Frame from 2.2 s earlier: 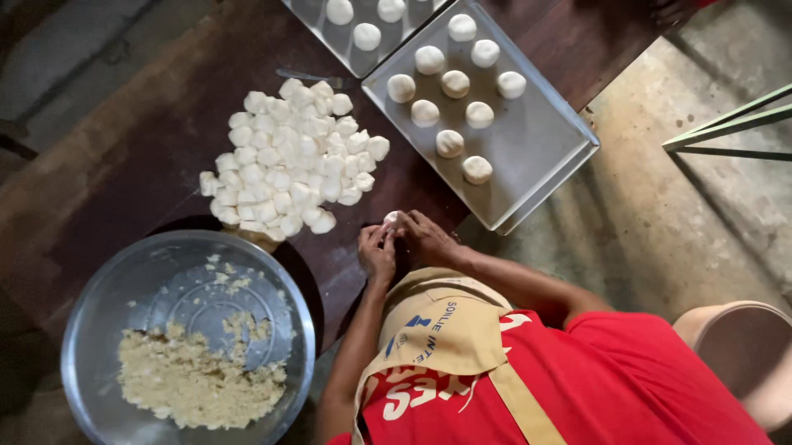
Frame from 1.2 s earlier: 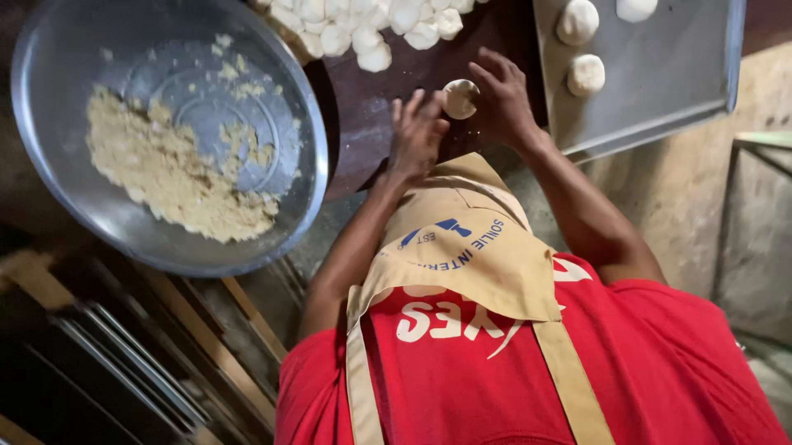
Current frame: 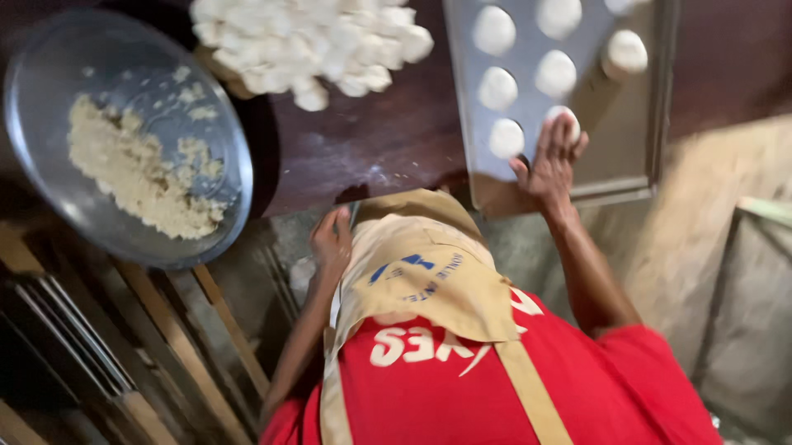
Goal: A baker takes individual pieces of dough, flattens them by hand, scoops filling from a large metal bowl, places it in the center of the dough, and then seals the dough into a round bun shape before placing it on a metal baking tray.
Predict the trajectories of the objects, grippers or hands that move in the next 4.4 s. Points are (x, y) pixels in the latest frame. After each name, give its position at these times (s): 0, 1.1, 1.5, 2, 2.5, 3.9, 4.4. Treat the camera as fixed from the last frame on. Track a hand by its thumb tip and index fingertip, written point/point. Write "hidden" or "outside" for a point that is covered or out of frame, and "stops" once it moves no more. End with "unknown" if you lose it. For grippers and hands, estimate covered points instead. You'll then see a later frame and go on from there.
white dough piece: hidden (288, 18) (282, 204) (202, 196) (219, 175) (289, 192) (346, 195)
left hand: (343, 211)/(346, 208) (319, 2)/(317, 9) (292, 187)/(296, 177) (204, 257)/(223, 253) (181, 264)/(193, 258) (326, 203)/(275, 159) (350, 199)/(345, 185)
right hand: (509, 162)/(545, 119) (453, 122)/(445, 116) (299, 204)/(306, 212) (219, 205)/(227, 187) (240, 174)/(251, 164) (308, 170)/(300, 155) (354, 204)/(345, 185)

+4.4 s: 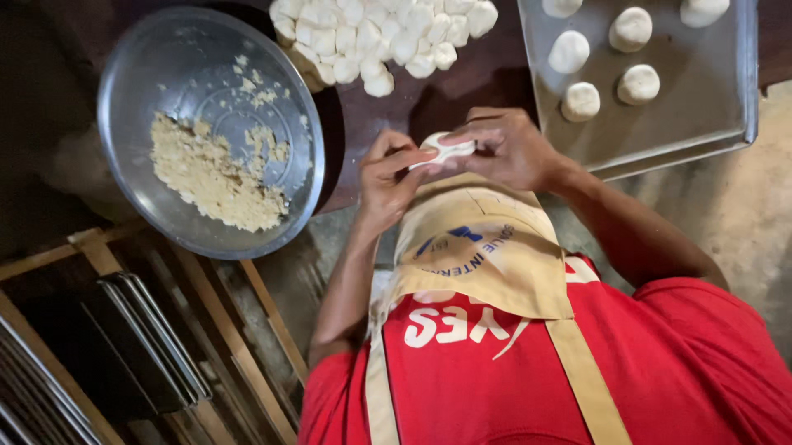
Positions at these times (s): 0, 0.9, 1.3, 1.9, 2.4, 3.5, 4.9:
white dough piece: (447, 147) (466, 118) (477, 114) (471, 101) (402, 141) (673, 56) (673, 56)
left hand: (436, 165)/(431, 150) (463, 138)/(454, 111) (467, 126)/(472, 114) (461, 141)/(464, 107) (349, 163)/(344, 153) (366, 203)/(368, 195) (334, 158)/(341, 147)
right hand: (446, 164)/(437, 145) (477, 118)/(474, 116) (479, 138)/(484, 106) (462, 148)/(461, 109) (409, 141)/(410, 135) (519, 92)/(520, 98) (339, 162)/(323, 126)

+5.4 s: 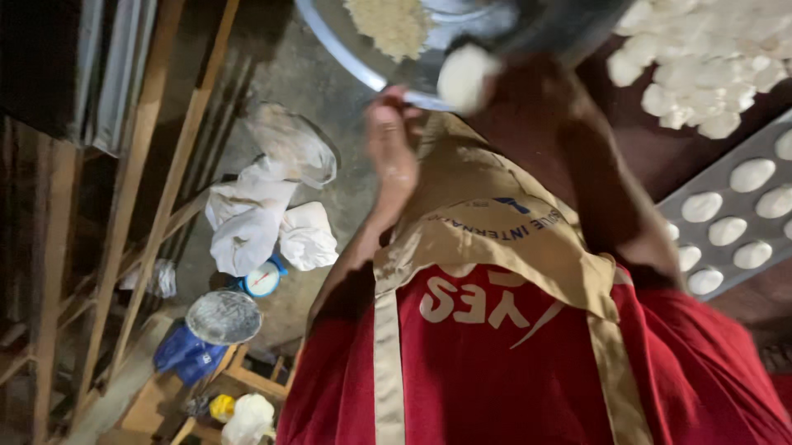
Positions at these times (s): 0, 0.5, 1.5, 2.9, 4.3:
white dough piece: (468, 78) outside (497, 3) (537, 40) (666, 203)
left hand: (386, 112)/(409, 102) (369, 87)/(370, 82) outside (518, 46)/(542, 15) (637, 206)/(660, 209)
right hand: (529, 73)/(541, 85) (441, 14)/(447, 11) (491, 22)/(498, 13) (547, 65)/(560, 14) (625, 209)/(664, 203)

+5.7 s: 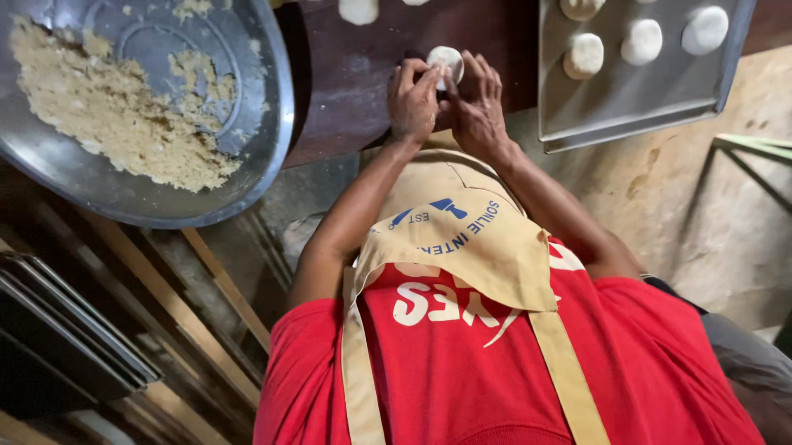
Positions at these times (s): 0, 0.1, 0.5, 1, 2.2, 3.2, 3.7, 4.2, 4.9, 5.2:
white dough piece: (444, 66) (438, 67) (436, 64) (421, 95) (567, 109) stops
white dough piece: hidden hidden hidden hidden hidden (376, 96) (274, 168) (188, 83) (201, 120) (216, 95)
left hand: (433, 74)/(440, 65) (429, 74)/(436, 64) (428, 106)/(427, 70) (356, 84)/(362, 75) (342, 142)/(342, 133) (358, 85)/(368, 82) (246, 215)/(260, 183) (194, 261)/(217, 231) (203, 150)/(190, 114) (180, 142)/(152, 115)
right hand: (445, 98)/(443, 70) (445, 97)/(438, 71) (427, 121)/(425, 71) (437, 103)/(434, 99) outside (381, 93)/(376, 59) (279, 155)/(293, 158) (206, 91)/(205, 84) (215, 112)/(227, 120) (214, 90)/(225, 89)

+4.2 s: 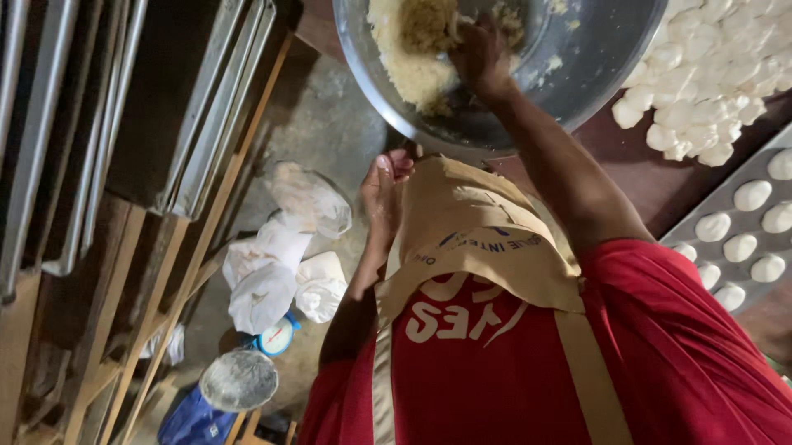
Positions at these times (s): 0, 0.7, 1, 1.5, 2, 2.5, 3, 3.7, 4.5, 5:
white dough piece: (455, 27) (515, 85) (527, 79) (531, 78) (525, 92) (563, 134) (639, 204) (640, 189) (594, 179) (606, 185)
left hand: (381, 159)/(405, 152) (514, 106)/(511, 71) (470, 74)/(480, 39) (521, 92)/(497, 44) (529, 89)/(537, 77) (571, 135)/(585, 112) (632, 227)/(666, 176) (636, 203)/(635, 206) (581, 185)/(599, 177) (596, 181)/(599, 184)
right hand: (457, 45)/(467, 42) (527, 88)/(530, 102) (537, 74)/(541, 81) (540, 75)/(537, 82) (535, 97)/(540, 105) (589, 132)/(581, 134) (654, 207)/(648, 185) (603, 216)/(664, 191) (593, 190)/(605, 188) (594, 207)/(610, 187)

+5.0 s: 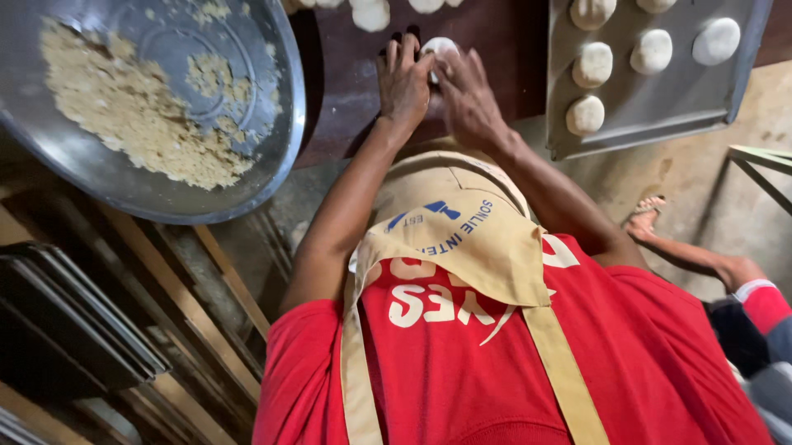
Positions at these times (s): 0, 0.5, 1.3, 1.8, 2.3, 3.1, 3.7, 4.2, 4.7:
white dough piece: (439, 56) (439, 58) (634, 94) stops
white dough piece: hidden hidden hidden hidden hidden outside (332, 126) (240, 189) hidden
left hand: (424, 63)/(431, 62) (414, 70)/(426, 43) (435, 109)/(435, 100) (377, 141)/(378, 131) (289, 130)/(291, 115) (305, 35)/(321, 14) (308, 122)/(317, 115) (215, 193)/(218, 173) (154, 262)/(185, 218)
right hand: (434, 95)/(433, 61) (445, 49)/(451, 30) (598, 135)/(605, 133) (613, 81)/(623, 64) outside outside (335, 139)/(324, 126) (251, 188)/(244, 186) (232, 114)/(225, 88)

